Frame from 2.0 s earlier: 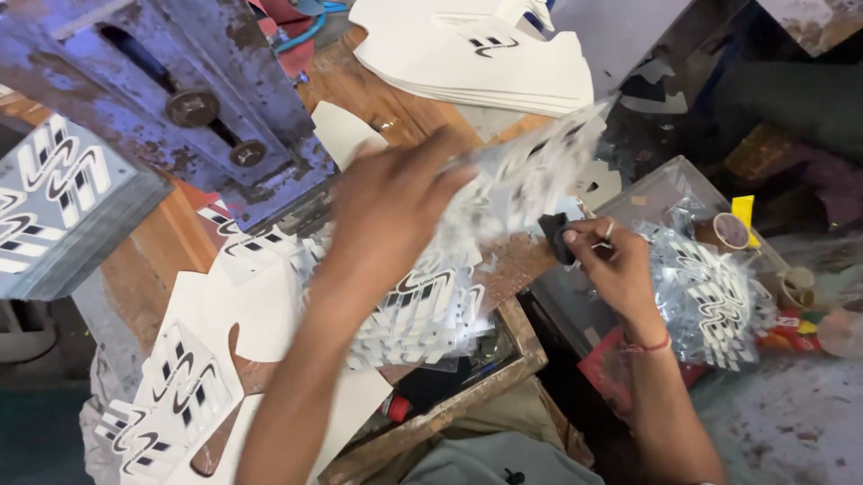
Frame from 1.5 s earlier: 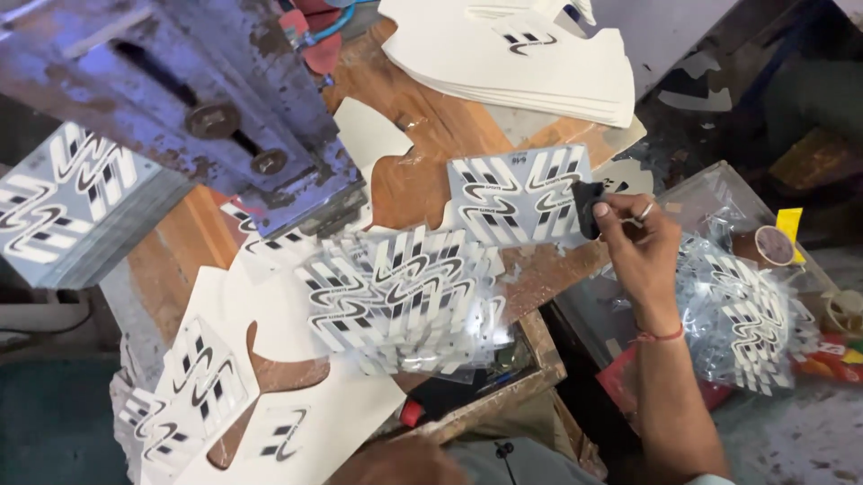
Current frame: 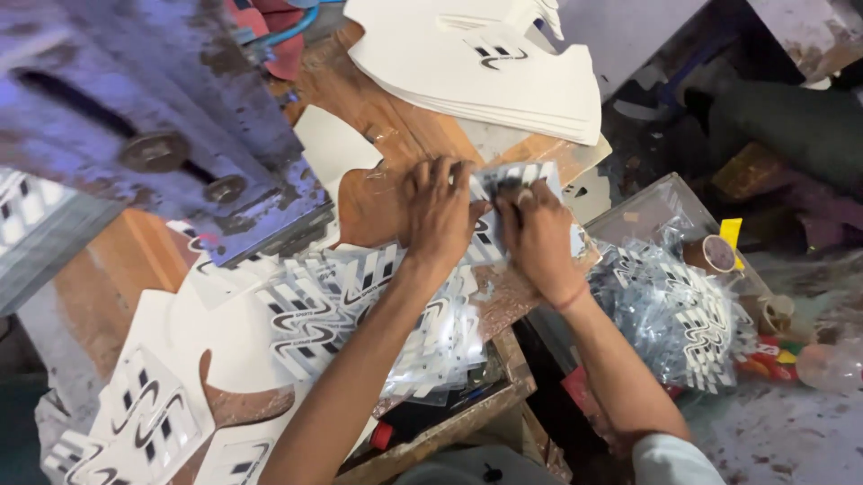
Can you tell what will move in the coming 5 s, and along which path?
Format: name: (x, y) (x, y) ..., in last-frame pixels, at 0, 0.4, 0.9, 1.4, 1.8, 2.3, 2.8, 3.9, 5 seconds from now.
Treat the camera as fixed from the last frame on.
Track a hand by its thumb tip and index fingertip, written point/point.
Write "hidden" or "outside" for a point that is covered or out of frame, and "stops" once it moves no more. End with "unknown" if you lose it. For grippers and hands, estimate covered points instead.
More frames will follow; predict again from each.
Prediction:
small black wiping cloth: (508, 191) (552, 192) (553, 282) (564, 226) (540, 233) (544, 283) (500, 223) (546, 212) (533, 217)
clear sheet with black and white logos: (502, 213) (502, 213) (530, 206) (496, 215) stops
left hand: (487, 206)/(471, 167) (485, 207)/(465, 170) (500, 202)/(489, 188) (476, 222)/(457, 165) (485, 218)/(468, 165) (486, 214)/(472, 163) (483, 218)/(472, 169) (496, 212)/(480, 153) (490, 216)/(487, 167)
right hand: (504, 199)/(504, 199) (552, 203)/(557, 204) (567, 285)/(566, 278) (566, 215)/(572, 206) (534, 251)/(536, 244) (546, 290)/(540, 286) (493, 238)/(495, 231) (549, 215)/(554, 206) (537, 224)/(543, 224)

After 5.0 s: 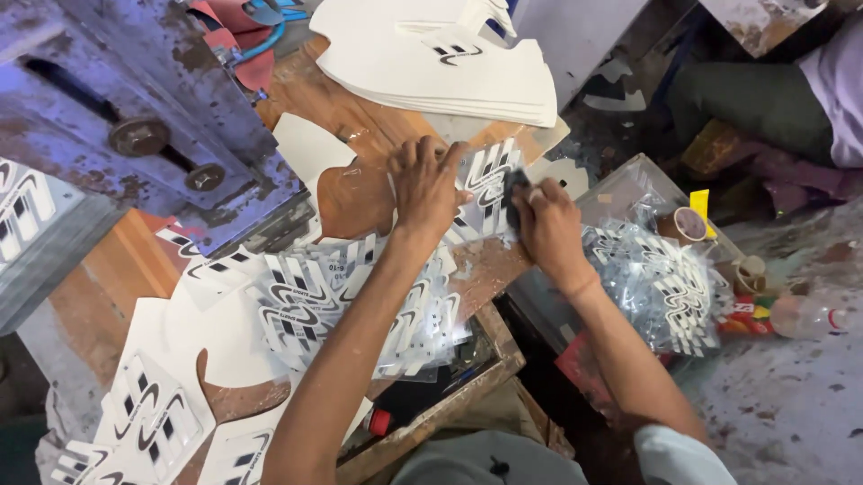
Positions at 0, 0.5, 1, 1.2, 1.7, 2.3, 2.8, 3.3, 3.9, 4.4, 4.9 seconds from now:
small black wiping cloth: (514, 195) (478, 176) (469, 149) (473, 202) (541, 277) (538, 184) (525, 200) (542, 187) (527, 201) (475, 185) (506, 138)
clear sheet with black and white logos: (472, 193) (472, 193) (472, 193) (477, 195) (331, 298) hidden hidden hidden hidden hidden hidden
left hand: (472, 199)/(465, 151) (448, 207)/(446, 155) (438, 213)/(445, 158) (430, 209)/(426, 172) (250, 251)/(256, 225) (462, 196)/(441, 148) (460, 193)/(455, 153) (443, 187)/(447, 159) (462, 190)/(464, 150) (448, 184)/(454, 155) (453, 198)/(451, 154)
right hand: (518, 202)/(524, 201) (484, 170)/(484, 160) (472, 170)/(476, 154) (467, 235)/(474, 219) (545, 268)/(543, 257) (535, 197)/(544, 209) (519, 223)/(525, 206) (538, 199)/(557, 189) (528, 212)/(542, 214) (485, 194)/(490, 190) (503, 139)/(507, 129)

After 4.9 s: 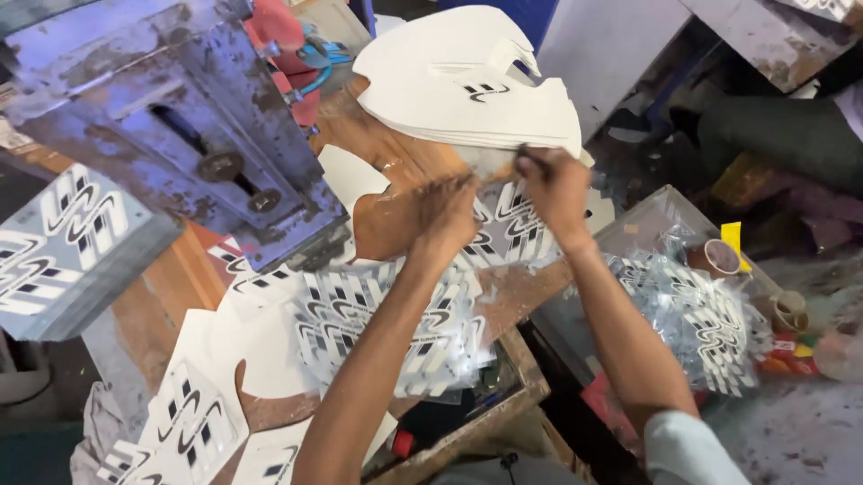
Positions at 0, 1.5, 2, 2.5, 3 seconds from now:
small black wiping cloth: (527, 159) (559, 219) (517, 218) (548, 170) (616, 242)
clear sheet with black and white logos: (496, 222) (496, 222) (496, 222) (496, 222) (444, 302)
left hand: (476, 217)/(475, 174) (475, 205)/(476, 174) (468, 202)/(474, 179) (482, 216)/(476, 182) (395, 291)/(404, 252)
right hand: (524, 160)/(528, 150) (559, 222)/(564, 222) (518, 220)/(517, 210) (546, 167)/(547, 161) (627, 242)/(622, 234)

